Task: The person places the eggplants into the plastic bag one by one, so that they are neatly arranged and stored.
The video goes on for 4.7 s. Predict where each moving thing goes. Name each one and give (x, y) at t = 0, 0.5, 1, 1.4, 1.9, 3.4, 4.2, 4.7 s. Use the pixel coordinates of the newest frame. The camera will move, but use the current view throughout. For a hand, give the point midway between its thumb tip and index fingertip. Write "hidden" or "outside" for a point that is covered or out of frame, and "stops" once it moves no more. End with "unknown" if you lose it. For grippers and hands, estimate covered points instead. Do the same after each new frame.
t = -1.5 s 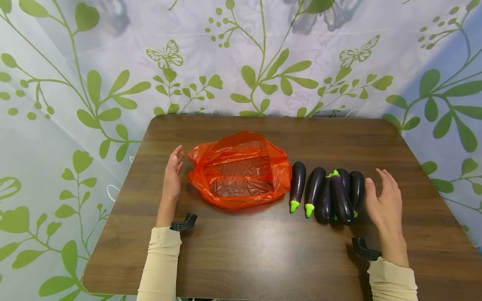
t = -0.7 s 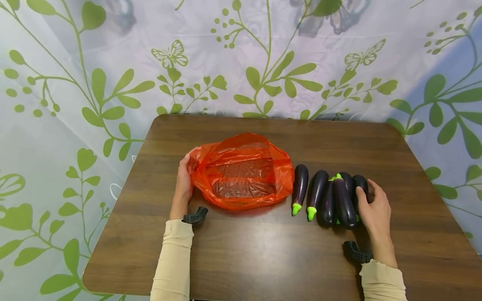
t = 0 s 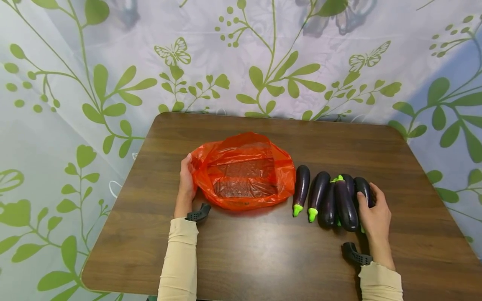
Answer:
dark purple eggplant with green stem: (363, 196) (363, 196) (363, 196) (363, 196) (365, 195) (359, 181) (342, 169) (332, 164)
right hand: (372, 188) (373, 189) (373, 189) (374, 189) (376, 185) (367, 169) (349, 156) (338, 151)

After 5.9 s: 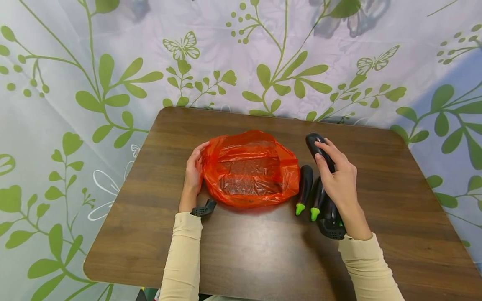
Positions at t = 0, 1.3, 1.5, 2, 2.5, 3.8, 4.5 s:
dark purple eggplant with green stem: (320, 157) (291, 157) (286, 156) (273, 157) (265, 159) (248, 165) (239, 166)
right hand: (321, 149) (292, 149) (287, 149) (275, 151) (265, 152) (247, 159) (239, 160)

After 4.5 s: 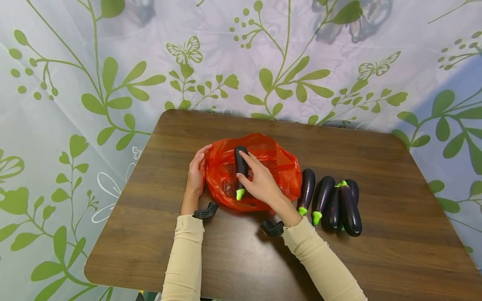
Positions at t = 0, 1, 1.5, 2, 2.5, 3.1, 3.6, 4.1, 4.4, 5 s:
dark purple eggplant with green stem: (242, 169) (229, 172) stops
right hand: (241, 163) (230, 170) (228, 171) (229, 172) (229, 172) (230, 172) (230, 173) (233, 167) (234, 164) (242, 160)

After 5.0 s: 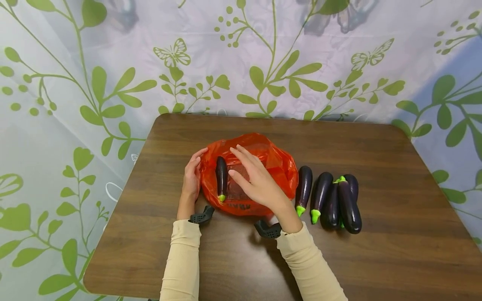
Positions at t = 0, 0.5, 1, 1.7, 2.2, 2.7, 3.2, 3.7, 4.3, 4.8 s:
right hand: (233, 162) (237, 159) (246, 154) (265, 148) (277, 146) (285, 146) (296, 147) (299, 152) (299, 158) (303, 159)

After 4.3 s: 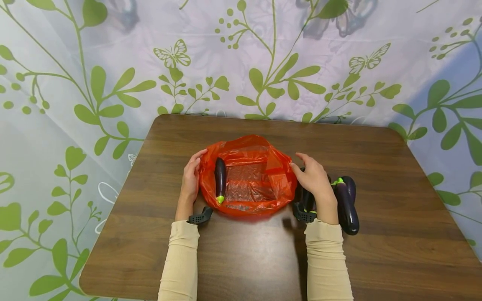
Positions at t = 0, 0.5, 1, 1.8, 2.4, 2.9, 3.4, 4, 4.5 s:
dark purple eggplant with green stem: (301, 192) (301, 192) (301, 192) (301, 189) (303, 181) (304, 177) (300, 177) (295, 175) (286, 173)
right hand: (298, 159) (301, 160) (301, 164) (302, 165) (308, 157) (309, 154) (306, 151) (302, 148) (294, 146)

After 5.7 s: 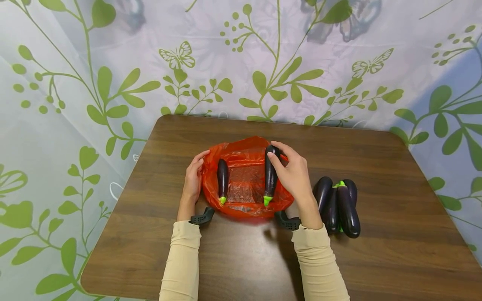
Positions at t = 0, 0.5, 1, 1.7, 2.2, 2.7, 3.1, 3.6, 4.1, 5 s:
dark purple eggplant with green stem: (271, 174) (264, 174) (258, 175) (250, 176) (245, 177) (243, 179) (242, 180) (239, 180) (237, 182) (234, 184)
right hand: (273, 148) (266, 149) (259, 150) (250, 152) (245, 154) (243, 157) (241, 159) (239, 161) (237, 163) (234, 167)

